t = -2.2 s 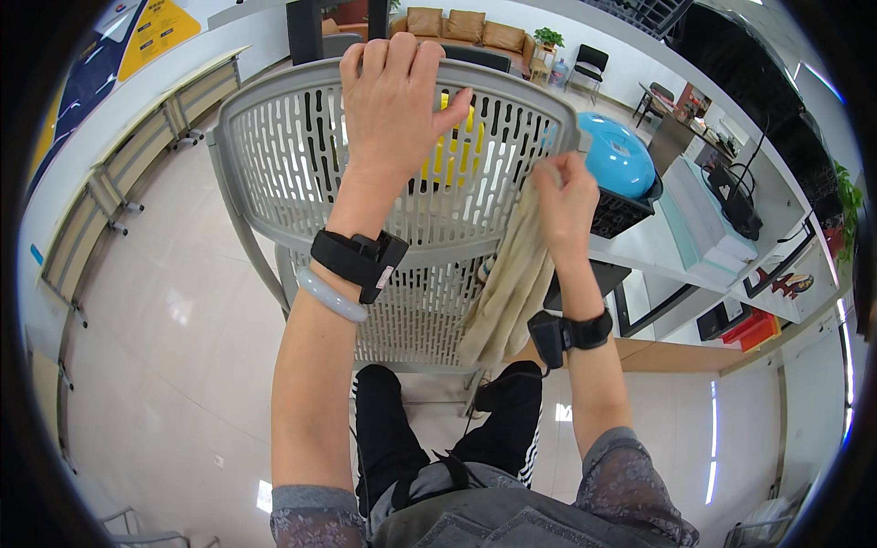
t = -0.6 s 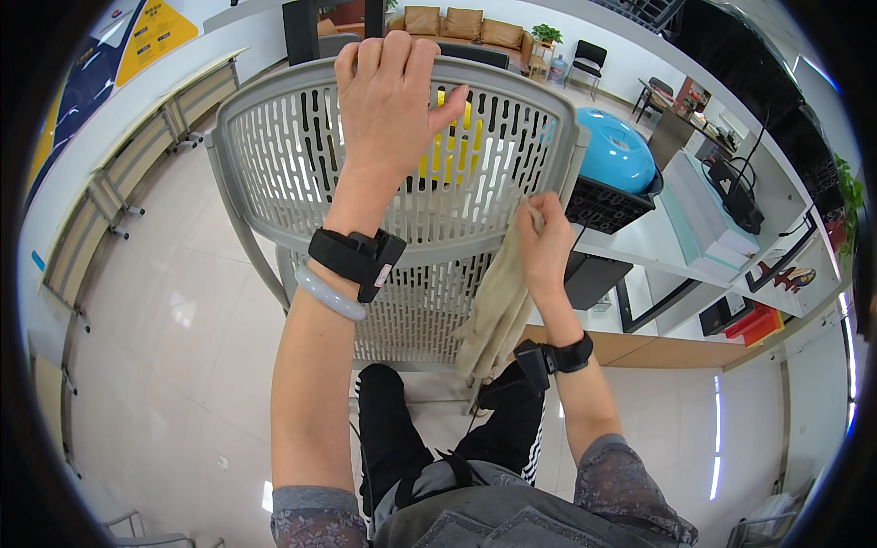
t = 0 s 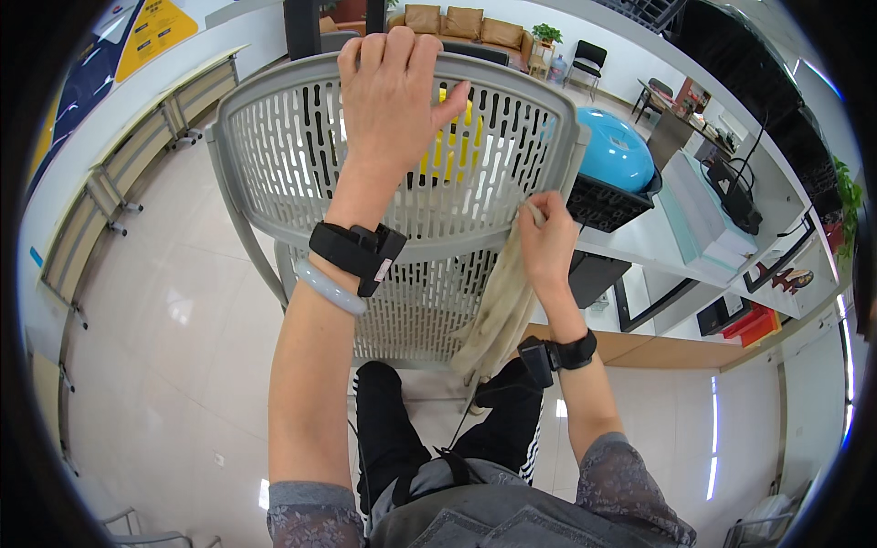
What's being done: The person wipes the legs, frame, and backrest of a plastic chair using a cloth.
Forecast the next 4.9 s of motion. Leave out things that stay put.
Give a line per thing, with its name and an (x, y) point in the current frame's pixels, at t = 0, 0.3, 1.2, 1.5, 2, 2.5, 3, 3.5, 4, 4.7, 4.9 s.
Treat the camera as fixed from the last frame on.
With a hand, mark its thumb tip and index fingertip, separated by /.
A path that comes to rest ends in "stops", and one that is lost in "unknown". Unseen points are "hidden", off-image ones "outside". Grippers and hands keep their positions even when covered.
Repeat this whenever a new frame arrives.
right hand: (527, 206)/(534, 207) (530, 199)/(537, 200) (529, 207)/(535, 203) (527, 200)/(533, 203) (531, 186)/(539, 191) (520, 197)/(527, 197) (508, 224)/(516, 225) (510, 207)/(519, 209) (523, 224)/(530, 223) (525, 208)/(533, 215) (528, 216)/(535, 220)

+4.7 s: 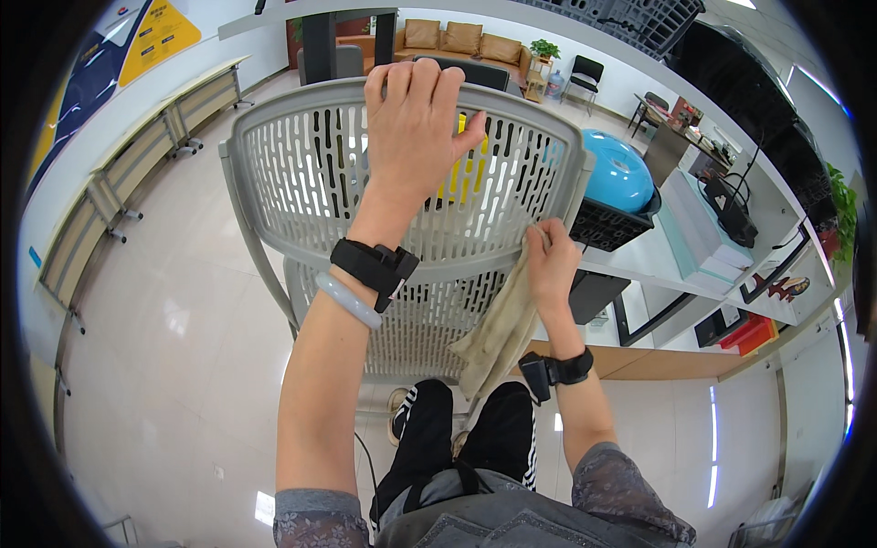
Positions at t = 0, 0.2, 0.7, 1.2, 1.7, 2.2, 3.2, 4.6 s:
beige cleaning cloth: (503, 322) (506, 325) (524, 286) (525, 284) (525, 268) (516, 277) (512, 295) (513, 286)
right hand: (532, 229)/(539, 236) (534, 238)/(542, 241) (555, 158)/(559, 160) (550, 156)/(557, 155) (549, 136)/(560, 142) (550, 157)/(554, 159) (539, 189)/(546, 191) (543, 174)/(550, 172)

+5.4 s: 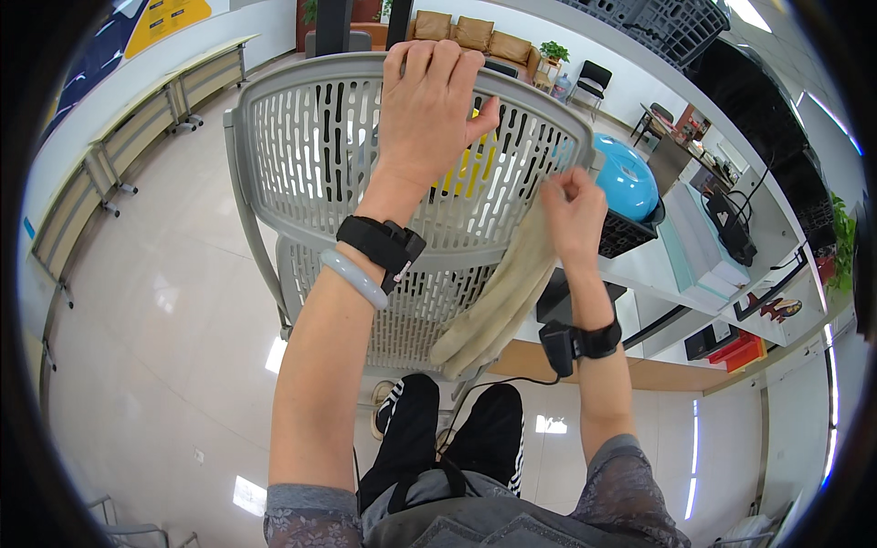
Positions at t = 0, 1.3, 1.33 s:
left hand: (487, 95)/(477, 62) (512, 344)/(481, 294) (511, 345)/(481, 296)
right hand: (551, 182)/(557, 184) (538, 240)/(541, 240) (544, 243)/(547, 242)

